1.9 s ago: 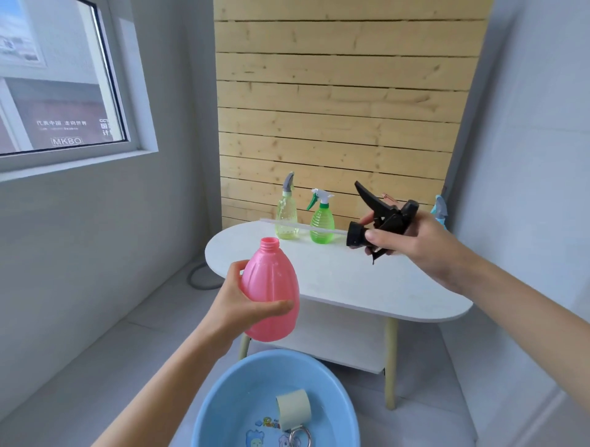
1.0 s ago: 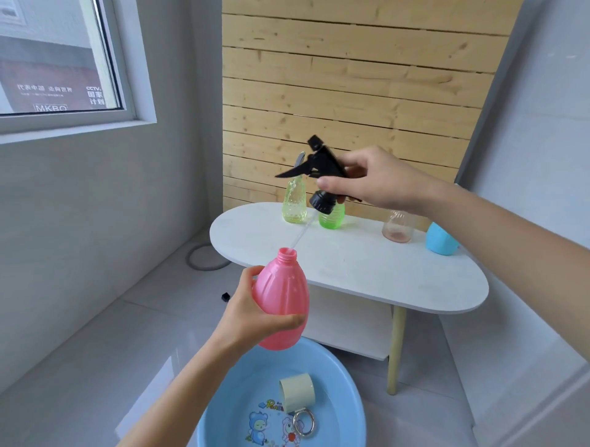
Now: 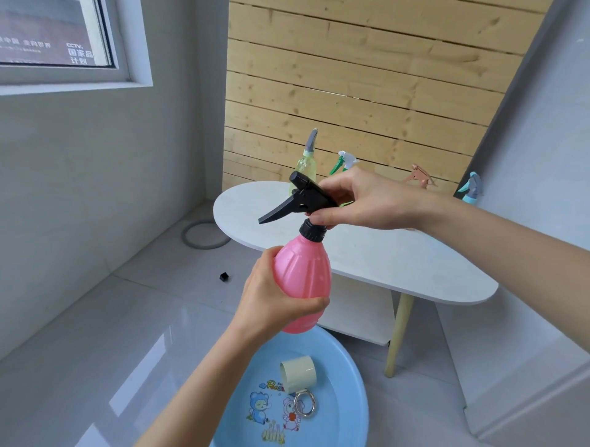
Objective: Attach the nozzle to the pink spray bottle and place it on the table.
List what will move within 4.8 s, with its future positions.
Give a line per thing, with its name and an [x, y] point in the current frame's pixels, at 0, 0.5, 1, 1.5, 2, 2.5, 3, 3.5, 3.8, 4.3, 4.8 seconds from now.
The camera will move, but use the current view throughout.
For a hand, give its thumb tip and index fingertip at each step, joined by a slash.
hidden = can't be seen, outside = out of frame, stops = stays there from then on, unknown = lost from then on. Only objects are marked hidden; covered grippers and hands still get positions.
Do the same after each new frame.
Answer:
pink spray bottle: [302, 281] [301, 283] [302, 282] [301, 288] [294, 281] [294, 284] [302, 286] [298, 262] [310, 271] [318, 274] [368, 251]
black spray nozzle: [306, 201] [308, 209] [308, 201] [315, 207] [318, 208] [308, 222] [304, 199] [303, 179] [307, 180] [328, 190] [379, 185]
left hand: [330, 304]/[296, 248] [326, 303]/[294, 246] [328, 304]/[294, 248] [327, 308]/[293, 251] [321, 301]/[286, 246] [322, 306]/[287, 249] [330, 312]/[297, 249] [332, 282]/[285, 226] [342, 290]/[304, 233] [352, 294]/[304, 234] [390, 272]/[349, 213]
right hand: [311, 217]/[305, 216] [317, 240]/[310, 226] [315, 213]/[301, 144] [321, 237]/[304, 188] [305, 221]/[309, 201] [316, 208]/[302, 201] [304, 213]/[309, 213] [295, 187]/[310, 200] [311, 216]/[301, 202] [319, 218]/[321, 212] [370, 200]/[374, 198]

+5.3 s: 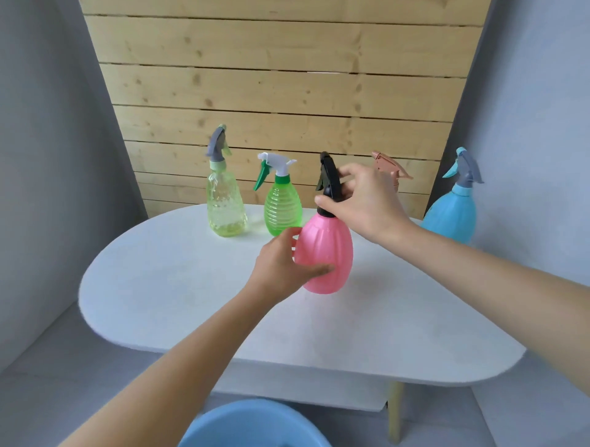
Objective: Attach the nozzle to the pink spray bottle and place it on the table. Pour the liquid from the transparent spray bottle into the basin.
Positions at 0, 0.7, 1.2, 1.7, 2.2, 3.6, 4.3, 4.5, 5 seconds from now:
pink spray bottle: [324, 252] [332, 218] [331, 214] stops
black spray nozzle: [329, 183] [335, 163] stops
transparent ribbed spray bottle: [382, 219] [382, 219] [382, 219] [382, 219] [391, 208] outside outside outside outside
copper-pink spray nozzle: [390, 167] [390, 167] [390, 167] [384, 164] [394, 160] [307, 423] hidden hidden hidden
left hand: [335, 265]/[306, 228] [334, 224]/[317, 204] [330, 220]/[313, 206] [336, 220]/[326, 183] [335, 218]/[325, 188] outside/[174, 352] unknown
right hand: [316, 197]/[327, 183] [325, 174]/[335, 168] [331, 178]/[337, 167] [384, 169]/[390, 159] [400, 164]/[392, 158] unknown

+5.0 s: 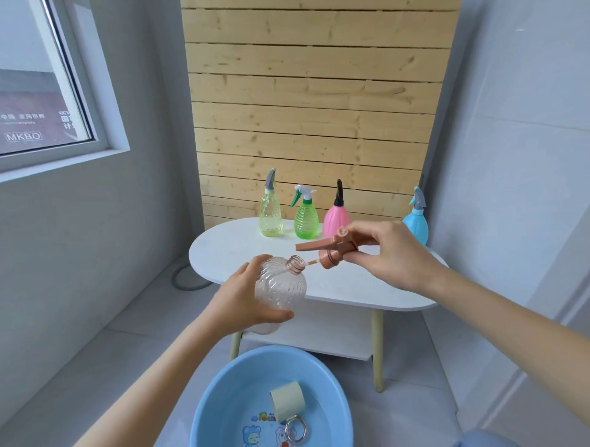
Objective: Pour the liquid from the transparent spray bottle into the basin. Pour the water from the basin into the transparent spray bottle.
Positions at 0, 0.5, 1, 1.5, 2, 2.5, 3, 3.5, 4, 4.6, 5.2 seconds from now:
transparent ribbed spray bottle: [278, 291] [266, 300] [265, 305] [266, 320] [264, 326] [272, 307] [272, 360] [288, 410] [314, 437] outside outside
copper-pink spray nozzle: [334, 247] [383, 227] [372, 264] [338, 273] [331, 276] [333, 270] stops
blue plastic basin: [272, 407] [272, 407] [272, 407] [272, 407] [272, 407] [272, 407] [272, 407] [272, 407] [264, 422] [272, 416] [272, 410]
left hand: [295, 316]/[273, 257] [287, 304]/[256, 271] [286, 304]/[264, 279] [279, 314]/[267, 289] [275, 318]/[261, 296] [282, 294]/[275, 295] [239, 353]/[229, 347] [210, 412]/[187, 400] [204, 418]/[195, 424] [215, 412]/[206, 416] [217, 413]/[209, 415]
right hand: [341, 256]/[335, 244] [378, 237]/[378, 215] [370, 266]/[373, 260] [332, 273]/[333, 272] [332, 266]/[346, 267] [278, 314]/[285, 287] [262, 361]/[272, 332] [270, 400]/[283, 375] [288, 426]/[303, 401] [310, 432]/[329, 420] [303, 446]/[333, 428]

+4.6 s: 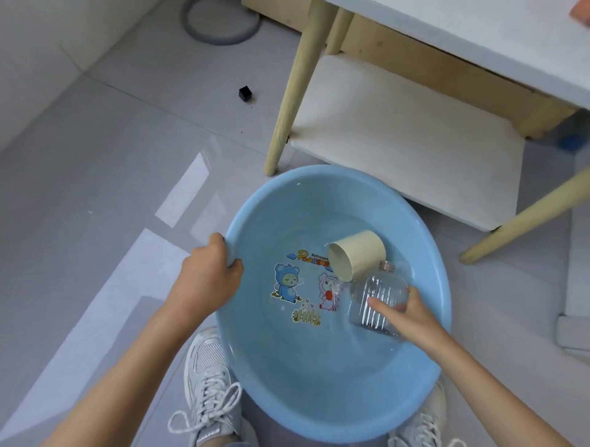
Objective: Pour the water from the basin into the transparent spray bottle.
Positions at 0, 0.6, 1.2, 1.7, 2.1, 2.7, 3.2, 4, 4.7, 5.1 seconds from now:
transparent ribbed spray bottle: [379, 300] [367, 310] [374, 309] stops
left hand: [235, 253]/[220, 255] [237, 258]/[221, 265] [237, 274]/[224, 281] [241, 276]/[231, 280] [243, 277]/[236, 278] [246, 276]/[242, 275] stops
right hand: [368, 300]/[394, 286] [351, 308]/[392, 291] [356, 307]/[393, 296] [358, 306]/[397, 294] stops

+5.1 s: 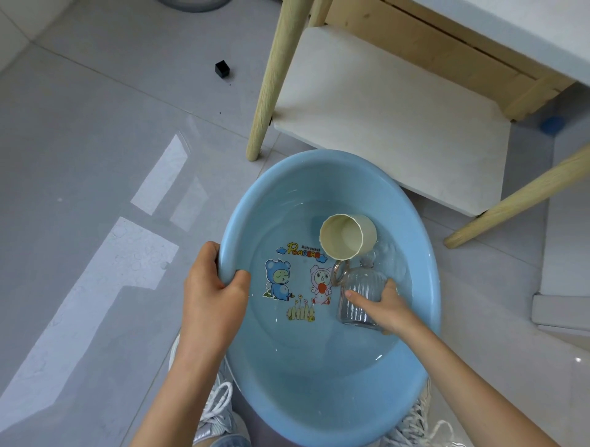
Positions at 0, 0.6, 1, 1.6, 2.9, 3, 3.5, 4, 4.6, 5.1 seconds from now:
transparent ribbed spray bottle: [362, 297] [361, 296] [362, 296] [370, 294] [343, 274] [336, 273] [288, 271] [245, 272] [246, 280] [252, 289]
blue plastic basin: [329, 299] [327, 298] [326, 298] [320, 295] [309, 292] stops
cream cup with ring handle: [348, 237] [348, 237] [348, 237] [348, 237] [348, 237] [348, 237] [348, 237] [348, 237] [271, 241] [306, 224]
left hand: [234, 273]/[228, 273] [234, 272]/[226, 273] [229, 271]/[222, 272] [220, 265]/[215, 262] [325, 322]/[308, 234] [334, 335]/[316, 236] [313, 315]/[281, 242] [266, 311]/[231, 241] [263, 319]/[229, 247] [264, 319]/[235, 260]
right hand: [346, 290]/[378, 281] [345, 289]/[378, 282] [344, 290]/[377, 284] [354, 295]/[386, 281] [324, 310]/[365, 250] [316, 312]/[359, 248] [305, 283]/[307, 247] [280, 296]/[296, 279] [284, 305]/[295, 285] [320, 258]/[325, 257]

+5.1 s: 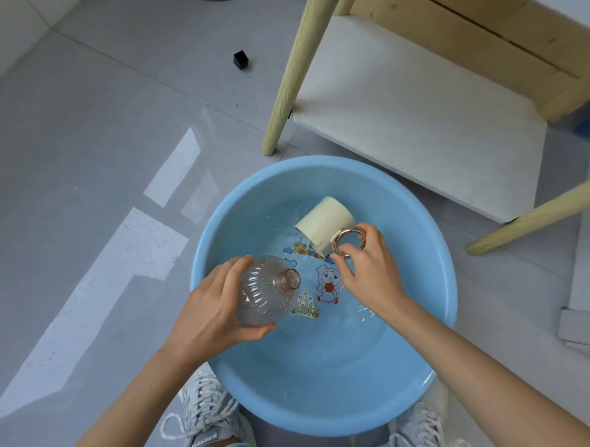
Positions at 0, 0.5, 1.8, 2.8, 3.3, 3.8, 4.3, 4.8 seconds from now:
transparent ribbed spray bottle: [265, 290] [266, 290] [269, 274] [266, 273] stops
cream cup with ring handle: [324, 224] [334, 243] [299, 226] [283, 217] [282, 215] [282, 214] [281, 213] [277, 210]
left hand: [277, 322]/[248, 258] [277, 319]/[248, 258] [286, 309]/[255, 240] [286, 309]/[252, 236] [285, 307]/[251, 237] [286, 310]/[252, 238] [284, 306]/[251, 237] [284, 305]/[251, 237]
right hand: [336, 260]/[342, 259] [355, 249]/[358, 264] [396, 251]/[384, 274] [370, 248]/[367, 262] [366, 246]/[369, 262] [358, 257]/[373, 269] [356, 260]/[373, 271] [353, 260]/[373, 276]

